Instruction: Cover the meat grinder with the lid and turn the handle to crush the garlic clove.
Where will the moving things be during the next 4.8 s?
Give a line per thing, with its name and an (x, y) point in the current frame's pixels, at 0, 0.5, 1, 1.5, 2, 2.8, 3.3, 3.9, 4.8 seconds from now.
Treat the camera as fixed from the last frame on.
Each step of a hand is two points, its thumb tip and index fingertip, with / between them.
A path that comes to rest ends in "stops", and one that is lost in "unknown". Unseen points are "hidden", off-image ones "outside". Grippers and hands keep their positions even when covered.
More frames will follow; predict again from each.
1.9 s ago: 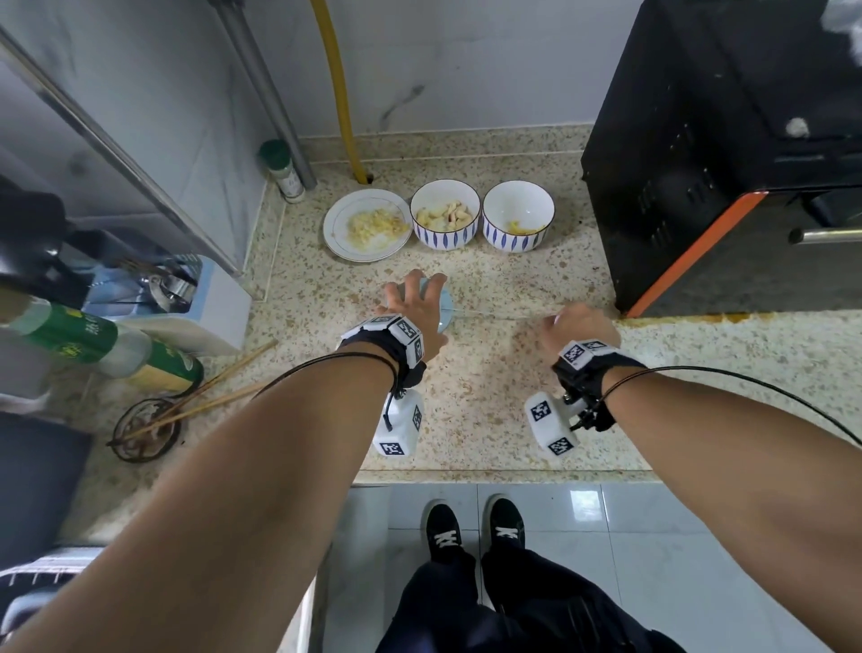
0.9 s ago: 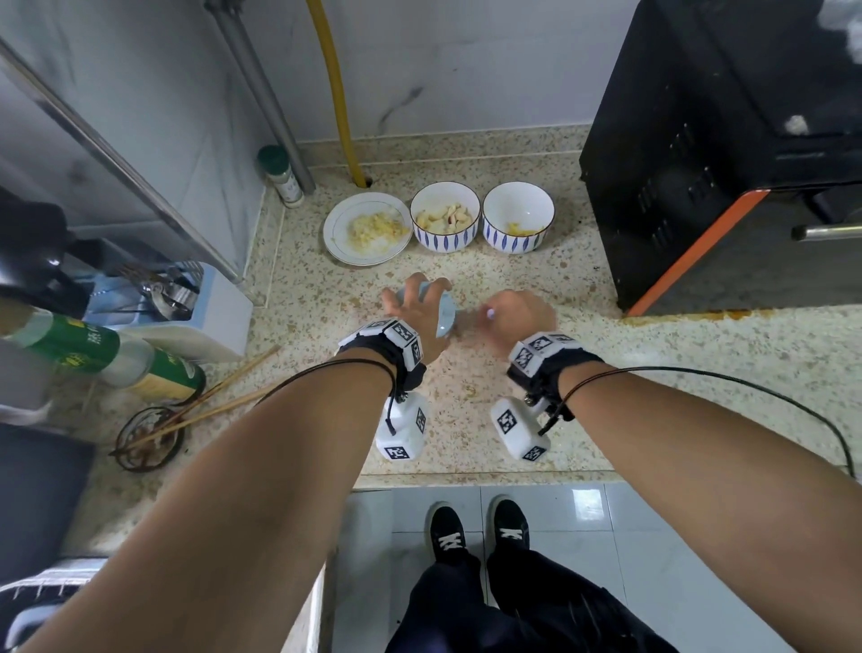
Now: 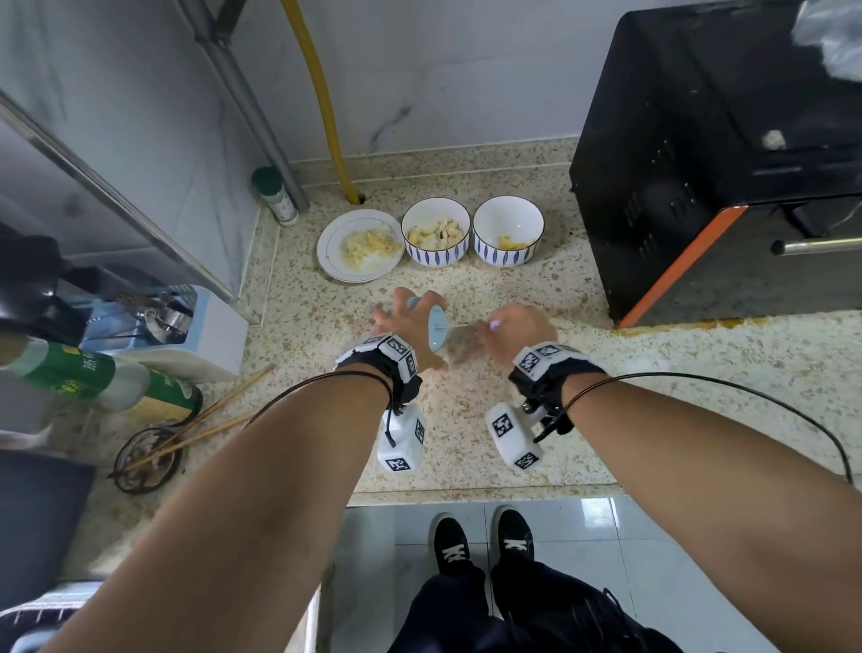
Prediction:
light blue grinder lid with pull cord and black underside: (435, 326) (427, 291) (419, 246) (400, 231) (386, 232) (399, 235) (365, 250) (352, 248) (426, 233)
left hand: (445, 366)/(434, 310) (439, 330)/(436, 271) (437, 299)/(431, 232) (421, 280)/(409, 222) (407, 280)/(397, 232) (418, 284)/(409, 232) (384, 296)/(366, 241) (368, 291)/(357, 236) (444, 283)/(435, 226)
right hand: (481, 318)/(497, 344) (535, 281)/(542, 299) (558, 253)/(570, 273) (559, 238)/(569, 249) (546, 239)/(558, 256) (504, 249)/(497, 248) (556, 284)/(549, 269) (511, 265)/(534, 282) (439, 225)/(489, 267)

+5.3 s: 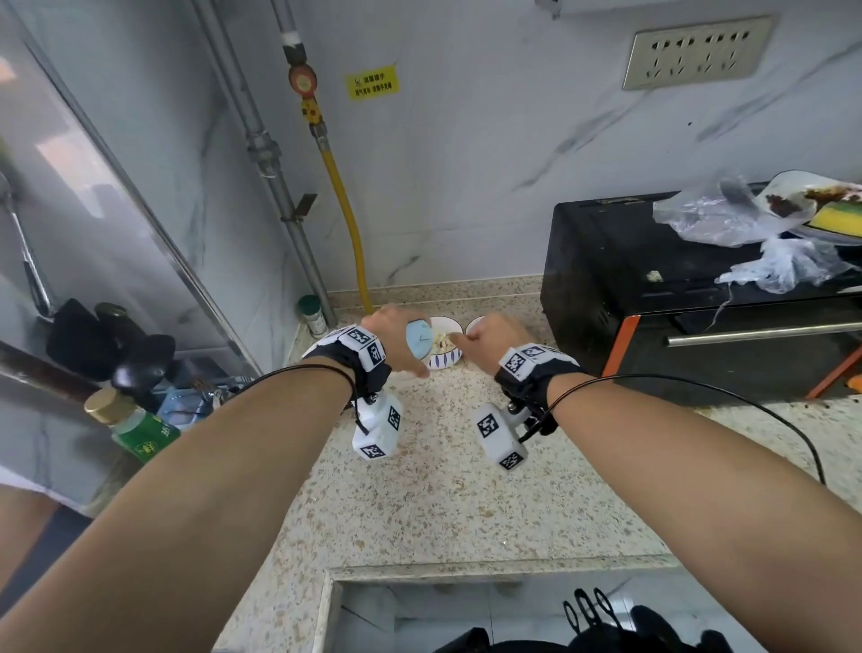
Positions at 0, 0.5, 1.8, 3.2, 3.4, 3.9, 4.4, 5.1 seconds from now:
light blue grinder lid with pull cord and black underside: (419, 338) (389, 343) (389, 337) (419, 337) (425, 337) (424, 336) (396, 346) (404, 331)
left hand: (429, 372)/(425, 330) (399, 378)/(394, 328) (403, 371)/(394, 327) (425, 372)/(419, 338) (425, 373)/(427, 324) (431, 371)/(428, 333) (409, 380)/(407, 336) (429, 358)/(419, 332)
right hand: (457, 333)/(483, 360) (500, 344)/(517, 359) (481, 335)/(496, 360) (445, 335)/(469, 353) (455, 334)/(479, 354) (435, 332)/(455, 352) (477, 339)/(496, 358) (458, 329)/(486, 356)

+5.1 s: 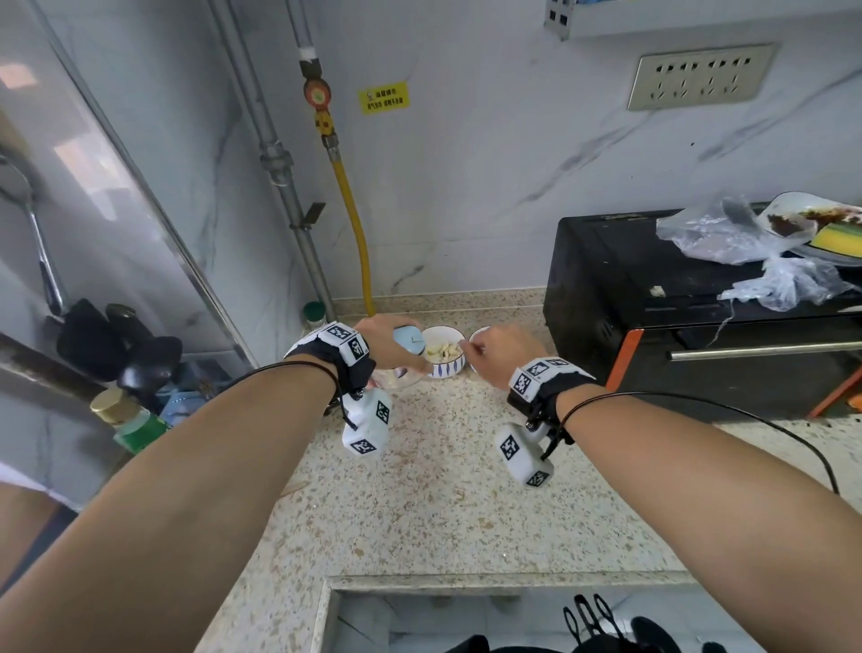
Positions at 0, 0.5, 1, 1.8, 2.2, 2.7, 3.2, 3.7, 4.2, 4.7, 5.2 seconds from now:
light blue grinder lid with pull cord and black underside: (409, 339) (422, 342) (405, 348) (428, 354) (387, 357) (419, 350) (383, 361) (424, 355) (389, 355) (425, 349) (369, 359)
left hand: (433, 366)/(423, 341) (443, 367)/(433, 344) (423, 386)/(418, 338) (438, 389)/(438, 348) (399, 390)/(398, 342) (431, 384)/(428, 345) (397, 391)/(388, 349) (437, 388)/(432, 352) (403, 390)/(400, 343) (437, 384)/(436, 341) (381, 391)/(379, 349)
right hand: (463, 338)/(489, 366) (450, 336)/(468, 364) (465, 346)/(483, 371) (450, 343)/(469, 369) (524, 360)/(538, 371) (441, 343)/(469, 370) (519, 373)/(531, 380) (434, 349)/(469, 376) (523, 357)/(533, 372) (436, 345)/(469, 371) (533, 365)/(548, 383)

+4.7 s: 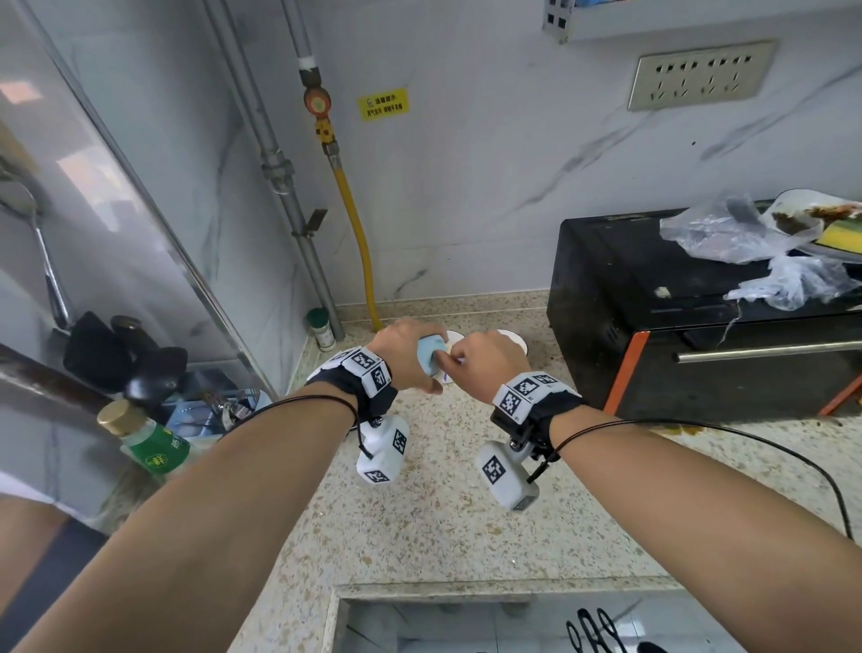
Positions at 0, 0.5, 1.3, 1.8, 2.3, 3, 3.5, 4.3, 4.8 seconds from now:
light blue grinder lid with pull cord and black underside: (430, 354) (373, 365) (403, 357) (412, 373) (397, 369) (438, 367) (395, 381) (398, 382) (406, 394)
left hand: (442, 389)/(440, 347) (386, 397)/(384, 355) (416, 391)/(413, 347) (427, 408)/(421, 366) (411, 402)/(407, 357) (451, 402)/(450, 363) (410, 411)/(404, 370) (415, 408)/(406, 371) (419, 424)/(419, 382)
right hand: (441, 350)/(475, 377) (539, 369)/(554, 387) (515, 354)/(525, 368) (463, 362)/(495, 391) (534, 368)/(546, 379) (461, 355)/(477, 377) (521, 369)/(531, 380) (529, 375)/(539, 383) (442, 382)/(466, 406)

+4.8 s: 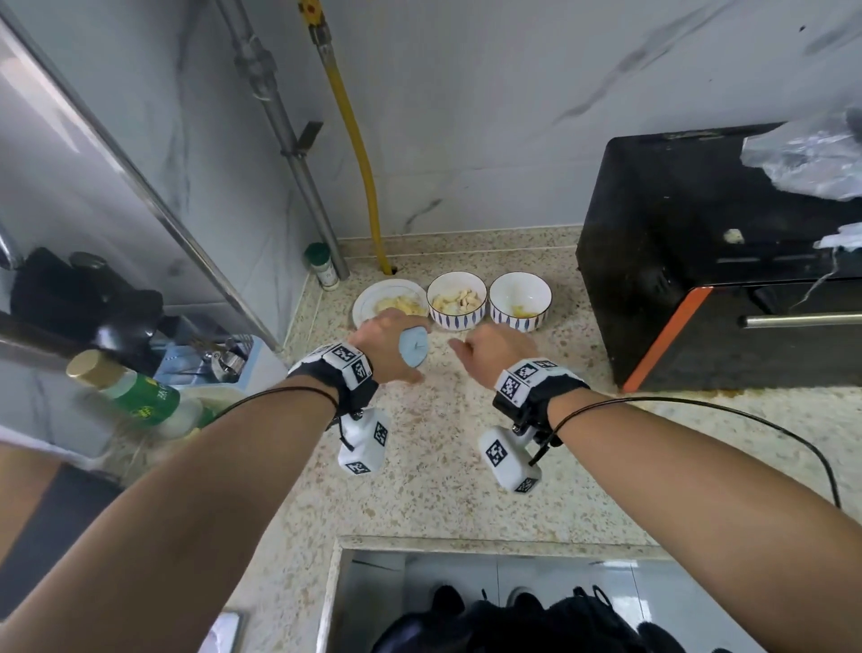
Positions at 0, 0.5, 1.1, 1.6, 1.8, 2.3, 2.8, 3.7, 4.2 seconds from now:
light blue grinder lid with pull cord and black underside: (414, 346) (385, 327) (400, 329) (374, 349) (374, 356) (376, 360) (374, 360) (374, 359) (374, 345)
left hand: (427, 379)/(428, 332) (440, 386)/(434, 313) (447, 401)/(436, 331) (439, 412)/(413, 331) (438, 412)/(418, 346) (439, 412)/(420, 351) (432, 413)/(422, 352) (440, 411)/(418, 351) (443, 406)/(419, 345)
right hand: (454, 335)/(481, 363) (443, 362)/(449, 359) (443, 371)/(456, 358) (430, 384)/(432, 347) (442, 393)/(442, 346) (453, 374)/(459, 364) (446, 376)/(447, 364) (421, 402)/(428, 350) (418, 396)/(429, 343)

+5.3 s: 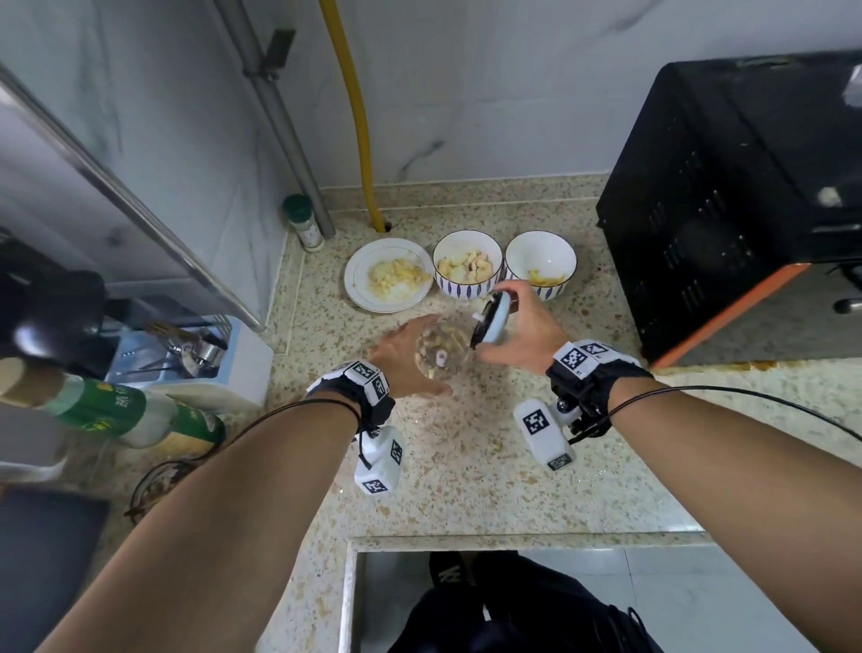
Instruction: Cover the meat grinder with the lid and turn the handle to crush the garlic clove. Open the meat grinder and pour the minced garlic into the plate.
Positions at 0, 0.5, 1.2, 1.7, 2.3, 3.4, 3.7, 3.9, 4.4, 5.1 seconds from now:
light blue grinder lid with pull cord and black underside: (492, 319) (518, 349) stops
clear plastic grinder cup: (440, 353) (460, 363) (453, 365) (450, 365) (410, 356) (397, 250) (376, 222) (368, 224) (372, 241) (367, 230)
grinder blade with white shaft: (440, 358) (440, 358) (456, 371) (454, 362) (471, 350) (452, 361) stops
left hand: (452, 391)/(434, 315) (471, 397)/(456, 328) (466, 403)/(462, 330) (458, 401)/(453, 326) (418, 389)/(394, 319) (410, 287)/(389, 205) (403, 260)/(364, 172) (383, 262)/(356, 178) (364, 281)/(362, 182) (370, 272)/(364, 168)
right hand: (477, 351)/(498, 290) (502, 374)/(537, 330) (461, 375)/(470, 364) (452, 360)/(457, 356) (459, 351)/(465, 351) (436, 255)/(423, 244) (408, 239)/(406, 229) (407, 220)/(404, 199) (413, 246)/(365, 226) (424, 262)/(384, 231)

